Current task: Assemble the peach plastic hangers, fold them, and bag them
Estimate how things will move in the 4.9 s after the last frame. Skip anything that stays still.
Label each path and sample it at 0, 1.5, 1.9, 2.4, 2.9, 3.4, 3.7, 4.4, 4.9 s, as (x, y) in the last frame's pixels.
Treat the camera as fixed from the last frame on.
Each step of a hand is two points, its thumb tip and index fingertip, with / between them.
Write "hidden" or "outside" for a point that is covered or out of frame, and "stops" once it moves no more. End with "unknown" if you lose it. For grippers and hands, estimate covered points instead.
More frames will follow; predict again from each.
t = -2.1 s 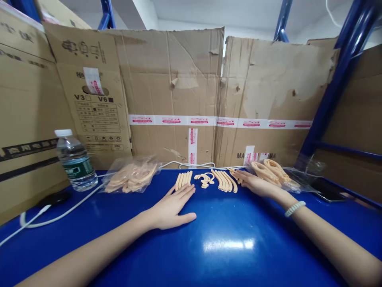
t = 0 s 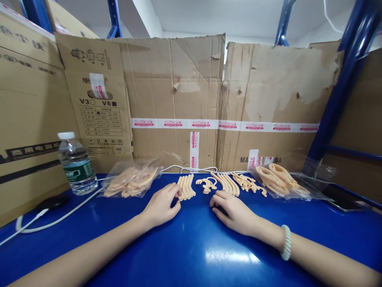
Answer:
peach plastic hanger arm: (179, 184) (173, 182) (199, 204) (192, 202) (188, 210) (188, 217) (188, 223) (191, 208) (191, 207)
peach plastic hanger hook: hidden (221, 168) (213, 183) (219, 188) (216, 196) (216, 200) (217, 202) (215, 203) (206, 203)
left hand: (176, 202)/(181, 199) (178, 187)/(180, 190) (200, 209)/(205, 210) (201, 213)/(196, 194) (202, 218)/(193, 216) (203, 223)/(195, 227) (205, 228)/(197, 233) (206, 224)/(200, 207) (210, 229)/(199, 213)
right hand: (217, 210)/(213, 210) (226, 178)/(219, 180) (220, 190)/(218, 190) (213, 205)/(218, 198) (210, 212)/(212, 215) (209, 213)/(215, 215) (207, 218)/(215, 218) (204, 222)/(210, 221) (215, 193)/(212, 198)

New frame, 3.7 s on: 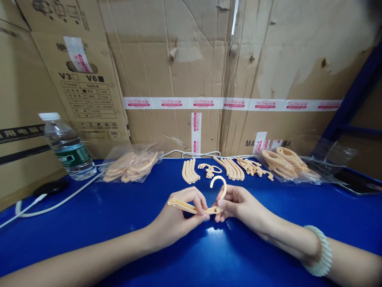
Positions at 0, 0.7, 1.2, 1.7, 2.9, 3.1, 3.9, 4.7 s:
peach plastic hanger arm: (190, 209) (193, 193) (193, 192) (192, 191) (191, 190) (189, 188) (190, 191) (180, 180)
peach plastic hanger hook: (222, 187) (220, 188) (210, 188) (209, 187) (208, 185) (206, 185) (207, 193) (199, 175)
peach plastic hanger arm: hidden hidden hidden hidden (225, 172) (224, 179) (224, 187) (225, 192)
left hand: (209, 214)/(200, 219) (210, 209)/(203, 192) (214, 214)/(202, 198) (214, 209)/(202, 196) (211, 210)/(200, 197) (210, 208)/(199, 196) (211, 216)/(199, 201) (203, 195)/(190, 188)
right hand: (211, 204)/(219, 203) (208, 209)/(215, 206) (221, 178)/(216, 183) (228, 176)/(224, 175) (217, 193)/(214, 188) (215, 200)/(212, 194) (212, 215)/(214, 205) (229, 194)/(231, 189)

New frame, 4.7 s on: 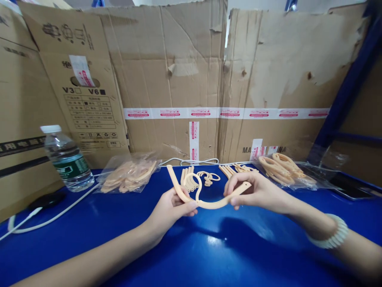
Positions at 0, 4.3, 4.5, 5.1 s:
peach plastic hanger arm: (178, 191) (196, 202) (196, 202) (193, 203)
peach plastic hanger hook: (198, 184) (213, 188) stops
peach plastic hanger arm: (223, 202) (232, 200) stops
right hand: (227, 204)/(229, 199) (231, 184)/(228, 186) (226, 185)/(222, 187) (223, 187)/(220, 189)

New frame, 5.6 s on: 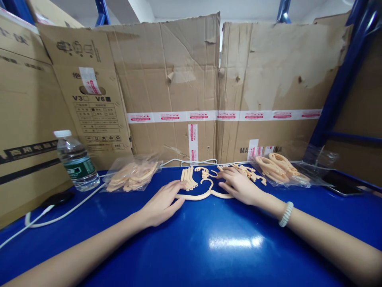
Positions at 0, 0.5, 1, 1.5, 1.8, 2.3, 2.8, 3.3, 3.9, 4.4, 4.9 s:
peach plastic hanger arm: (182, 176) (182, 176) (174, 182) (179, 184) (182, 190) (191, 205) (192, 186) (184, 193) (185, 197) (187, 199) (195, 208)
peach plastic hanger hook: hidden hidden (221, 175) (222, 178) (221, 187) (218, 192) (222, 185) (217, 190) (219, 193) (220, 200) (219, 203)
left hand: (182, 198)/(189, 190) (184, 200)/(189, 193) (185, 200)/(185, 196) (181, 194)/(185, 188) (185, 197)/(185, 195) (190, 211)/(203, 207) (203, 204)/(199, 192) (206, 211)/(196, 205) (206, 217)/(202, 209) (207, 222)/(203, 213) (207, 224)/(206, 219)
right hand: (219, 183)/(216, 180) (215, 181)/(212, 173) (224, 172)/(217, 170) (226, 171)/(230, 180) (217, 188)/(222, 184) (214, 194)/(216, 185) (216, 182)/(222, 189) (212, 189)/(219, 195) (210, 196)/(221, 197) (210, 203)/(221, 200) (207, 206)/(221, 201)

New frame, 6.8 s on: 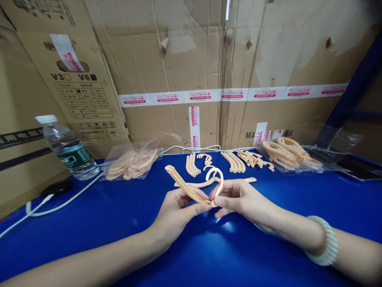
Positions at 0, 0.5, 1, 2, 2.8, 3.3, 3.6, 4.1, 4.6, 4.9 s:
peach plastic hanger arm: (186, 188) (186, 197) (186, 189) (183, 184) (181, 187) (180, 193) (181, 192) (180, 194) (182, 195) (182, 191)
peach plastic hanger hook: (219, 180) (217, 184) (220, 183) (208, 174) (199, 183) (199, 192) (200, 190) (200, 195) (200, 201) (199, 194)
peach plastic hanger arm: hidden hidden hidden (231, 159) (224, 165) (222, 177) (226, 176) (225, 177) (224, 183) (226, 186)
left hand: (212, 205)/(208, 200) (213, 215)/(208, 208) (213, 205)/(205, 201) (211, 195)/(201, 193) (209, 207)/(203, 202) (214, 210)/(208, 206) (214, 210)/(206, 206) (213, 214)/(207, 209) (213, 216)/(205, 210) (211, 212)/(202, 206)
right hand: (210, 201)/(212, 202) (208, 210)/(216, 206) (206, 204)/(215, 204) (233, 156)/(228, 158) (218, 186)/(218, 171) (213, 204)/(212, 195) (214, 204)/(213, 198) (212, 205)/(212, 198) (211, 210)/(211, 206) (209, 213)/(210, 208)

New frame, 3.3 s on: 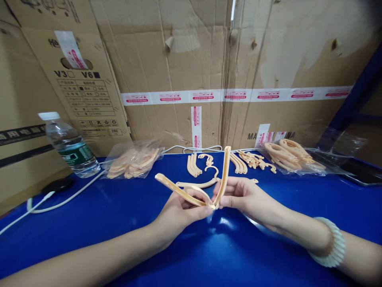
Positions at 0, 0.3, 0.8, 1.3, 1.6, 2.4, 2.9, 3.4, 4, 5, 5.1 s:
peach plastic hanger arm: (182, 193) (183, 192) (182, 194) (184, 195) (184, 191) (177, 178) (196, 190) stops
peach plastic hanger hook: (201, 192) (202, 191) (202, 196) (202, 201) (201, 194) (207, 163) (219, 167) (217, 170) stops
peach plastic hanger arm: (225, 178) (229, 177) (229, 177) (228, 184) (229, 187) (227, 183) (236, 188) (236, 189) (235, 189) (233, 186) (234, 186)
left hand: (216, 211)/(211, 207) (217, 211)/(209, 206) (215, 215)/(209, 209) (216, 217)/(207, 211) (214, 213)/(205, 207) (191, 179)/(183, 178) (187, 189)/(182, 189) (185, 189)/(188, 186) (186, 187)/(191, 187) (183, 187)/(188, 185) (184, 187)/(188, 185)
right hand: (215, 204)/(214, 195) (217, 205)/(215, 198) (215, 205)/(215, 199) (214, 211)/(213, 206) (211, 214)/(213, 209) (242, 180)/(241, 180) (254, 187)/(254, 189) (254, 187)/(252, 188) (246, 188)/(246, 186) (248, 184)/(240, 177) (250, 180)/(241, 175)

